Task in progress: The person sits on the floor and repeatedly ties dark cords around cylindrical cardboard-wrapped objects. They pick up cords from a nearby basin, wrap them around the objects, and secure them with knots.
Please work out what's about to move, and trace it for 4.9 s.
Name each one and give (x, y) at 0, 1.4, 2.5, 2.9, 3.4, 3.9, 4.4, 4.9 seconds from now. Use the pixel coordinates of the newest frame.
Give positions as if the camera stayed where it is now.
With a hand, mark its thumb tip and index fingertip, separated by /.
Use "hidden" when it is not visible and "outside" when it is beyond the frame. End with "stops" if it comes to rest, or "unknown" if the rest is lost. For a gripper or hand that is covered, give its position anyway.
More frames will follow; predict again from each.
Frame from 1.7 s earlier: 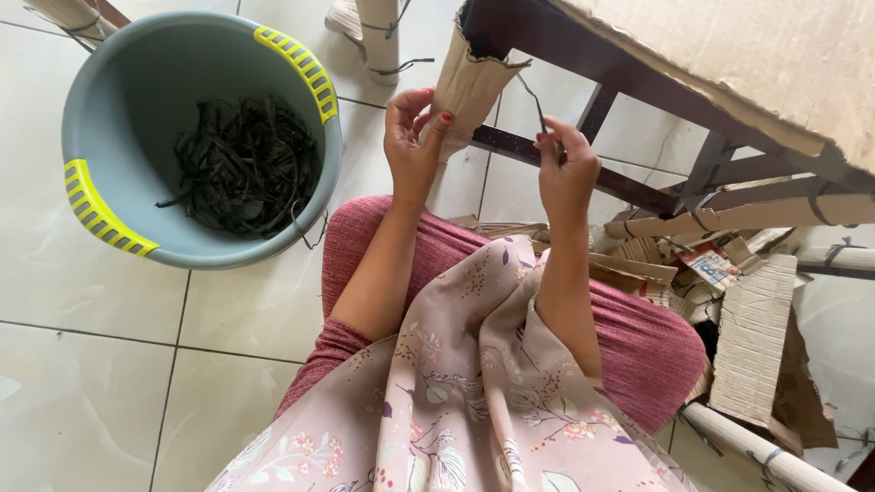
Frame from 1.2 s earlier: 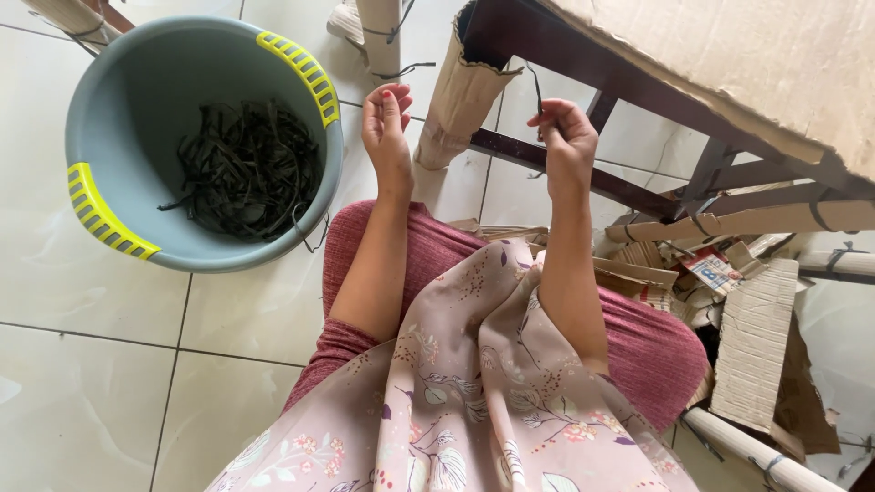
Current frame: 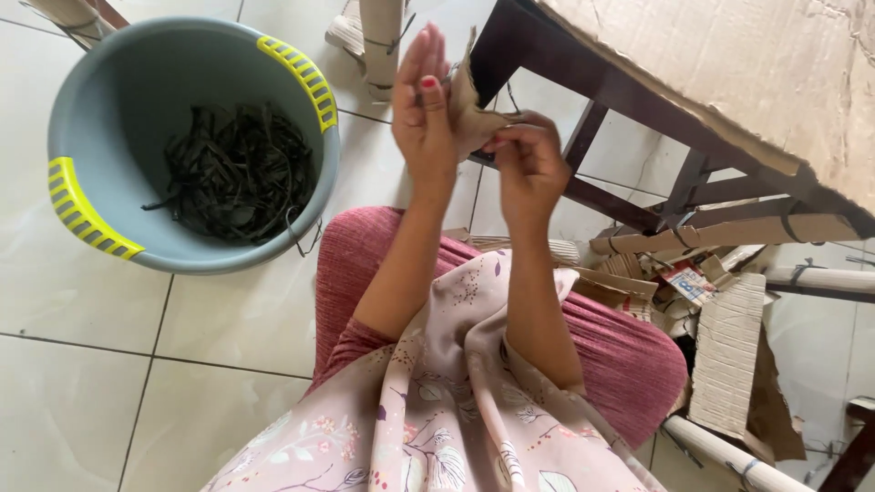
dark cord: (511, 101) (496, 131) (496, 117) (476, 108) (469, 105) (474, 104) (476, 109) (464, 99)
left hand: (431, 81)/(422, 38) (470, 118)/(484, 110) (479, 108)/(493, 114) (458, 97)/(477, 96) (457, 85)/(462, 79) (476, 113)/(471, 123) (438, 93)/(437, 86) (415, 58)/(411, 65)
right hand: (502, 138)/(501, 137) (487, 125)/(484, 119) (502, 122)/(506, 104) (494, 113)/(494, 113) (492, 114)/(477, 108) (494, 121)/(484, 124) (487, 125)/(489, 133) (471, 136)/(472, 147)

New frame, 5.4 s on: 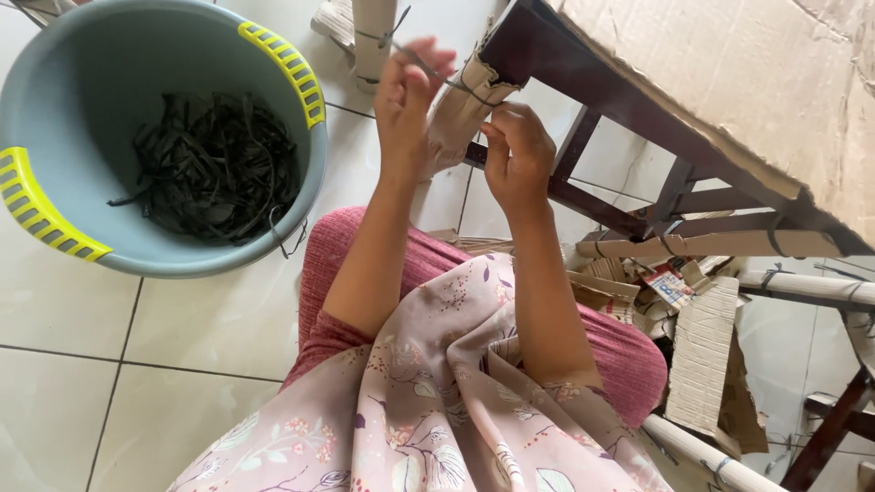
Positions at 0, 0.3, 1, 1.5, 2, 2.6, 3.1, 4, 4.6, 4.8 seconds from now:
left hand: (414, 64)/(432, 45) (460, 99)/(468, 109) (479, 106)/(482, 108) (470, 101)/(468, 104) (464, 107)/(458, 69) (466, 105)/(432, 58) (460, 113)/(443, 79) (442, 86)/(416, 102) (404, 193)/(401, 175) (370, 234)/(371, 214)
right hand: (492, 120)/(494, 127) (494, 126)/(493, 135) (479, 121)/(491, 105) (501, 120)/(486, 108) (501, 112)/(485, 103) (477, 115)/(477, 110) (473, 117)/(475, 114) (502, 111)/(502, 114) (429, 206)/(430, 204) (377, 229)/(373, 225)

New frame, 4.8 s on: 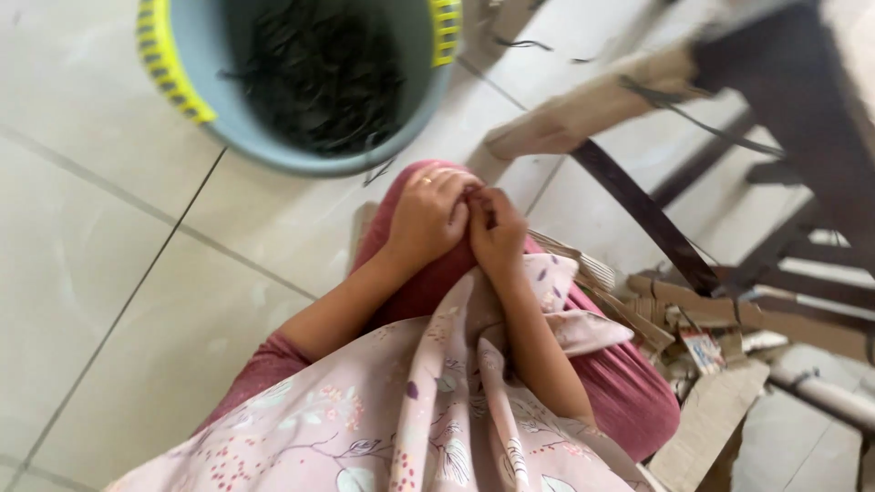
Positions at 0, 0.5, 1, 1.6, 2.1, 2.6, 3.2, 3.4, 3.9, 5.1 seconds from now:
dark cord: hidden hidden hidden hidden hidden hidden (579, 222) (591, 205) stops
bunch of dark cords: hidden hidden hidden (327, 93) (360, 56) (512, 165) (601, 249) (564, 251) hidden (576, 274)
left hand: (467, 202)/(478, 183) (394, 201)/(410, 197) (407, 196)/(418, 205) (386, 190)/(407, 211) (403, 192)/(410, 194) (450, 212)/(448, 203) (567, 222)/(567, 217) (577, 207)/(565, 224) (577, 185)/(545, 201) (593, 220)/(615, 196)
right hand: (474, 199)/(472, 194) (352, 173)/(351, 145) (386, 145)/(357, 152) (336, 107)/(311, 95) (368, 66)/(358, 54) (531, 178)/(530, 172) (609, 258)/(607, 253) (563, 262)/(593, 245) (620, 214)/(616, 215) (575, 238)/(578, 253)

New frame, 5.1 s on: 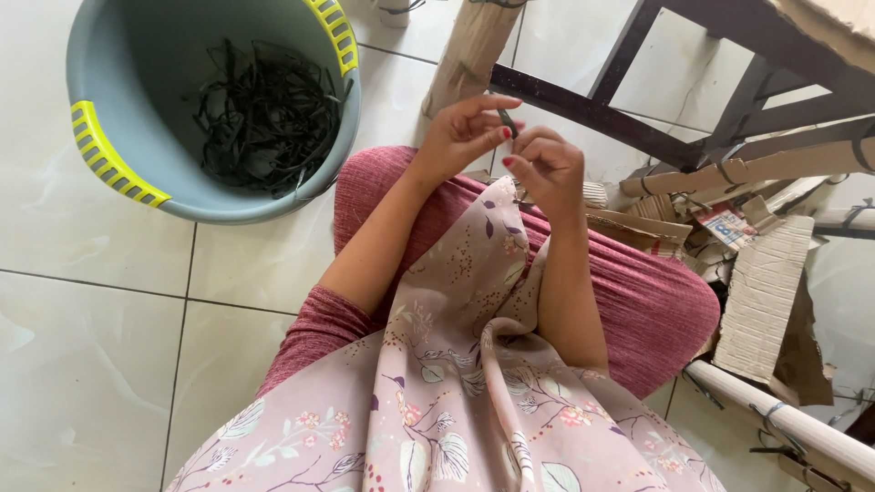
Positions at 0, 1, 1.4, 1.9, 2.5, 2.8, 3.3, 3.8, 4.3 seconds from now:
dark cord: (507, 123) (503, 109) (593, 78) (530, 35) (500, 61) (468, 84) (483, 74) (465, 66) (463, 63)
left hand: (511, 132)/(520, 99) (450, 77)/(444, 67) (417, 68)/(404, 46) (422, 31)/(410, 8) (415, 49)/(404, 43) (439, 65)/(429, 58) (481, 85)/(484, 77) (465, 75)/(467, 77) (456, 65)/(459, 61)
right hand: (502, 156)/(515, 170) (558, 142)/(560, 134) (638, 127)/(641, 123) (548, 43)/(550, 38) (512, 75)/(510, 66) (497, 91)/(495, 87) (487, 88)/(483, 86) (471, 76)/(471, 72) (480, 76)/(473, 74)

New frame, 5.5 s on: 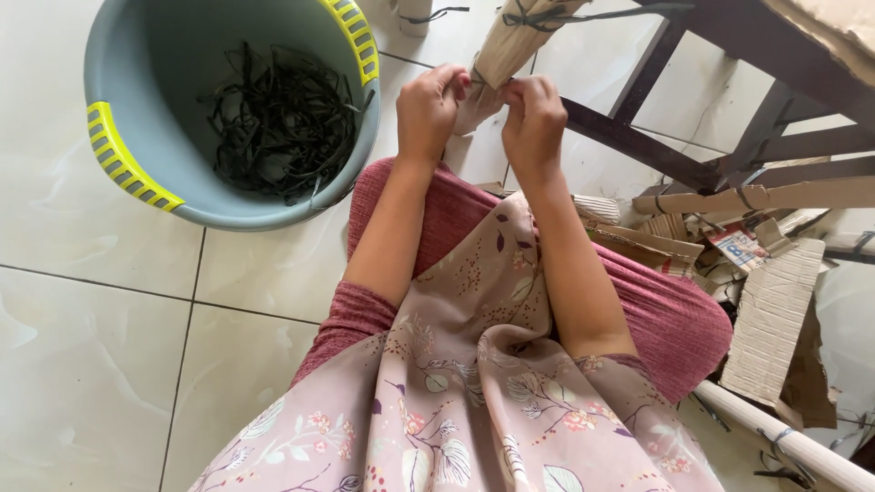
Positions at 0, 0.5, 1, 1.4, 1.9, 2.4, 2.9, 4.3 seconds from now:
dark cord: (487, 85) (501, 90) (506, 90) (509, 92) (503, 87) (500, 87) stops
left hand: (456, 84)/(469, 84) (490, 99)/(494, 103) (505, 105)/(509, 97) (511, 102)/(512, 96) (506, 94)/(503, 98) (493, 97)/(501, 91) (495, 92)/(495, 83) (498, 99)/(490, 73)

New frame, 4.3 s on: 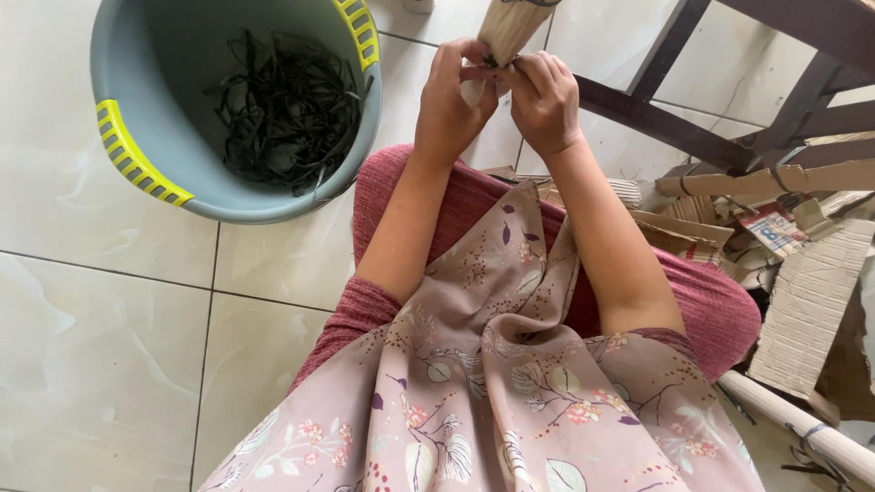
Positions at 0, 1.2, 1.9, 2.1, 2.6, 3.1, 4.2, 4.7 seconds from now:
dark cord: (492, 64) (488, 65) (486, 62) (498, 67) (558, 114) stops
bunch of dark cords: hidden hidden hidden hidden (524, 182) (534, 144) (575, 165) (575, 165)
dark cord: hidden hidden hidden hidden hidden (537, 88) (616, 111) (674, 141)
left hand: (496, 80)/(485, 52) (488, 80)/(455, 66) (487, 62)/(453, 70) (480, 61)/(456, 68) (514, 199)/(506, 186) (478, 102)/(434, 58) (558, 110)/(539, 57) (571, 140)/(549, 65)
right hand: (518, 65)/(504, 69) (506, 82)/(498, 78) (510, 67)/(526, 79) (529, 69)/(543, 71) (532, 191)/(520, 179) (579, 121)/(575, 115) (631, 123)/(648, 98) (683, 166)/(693, 154)

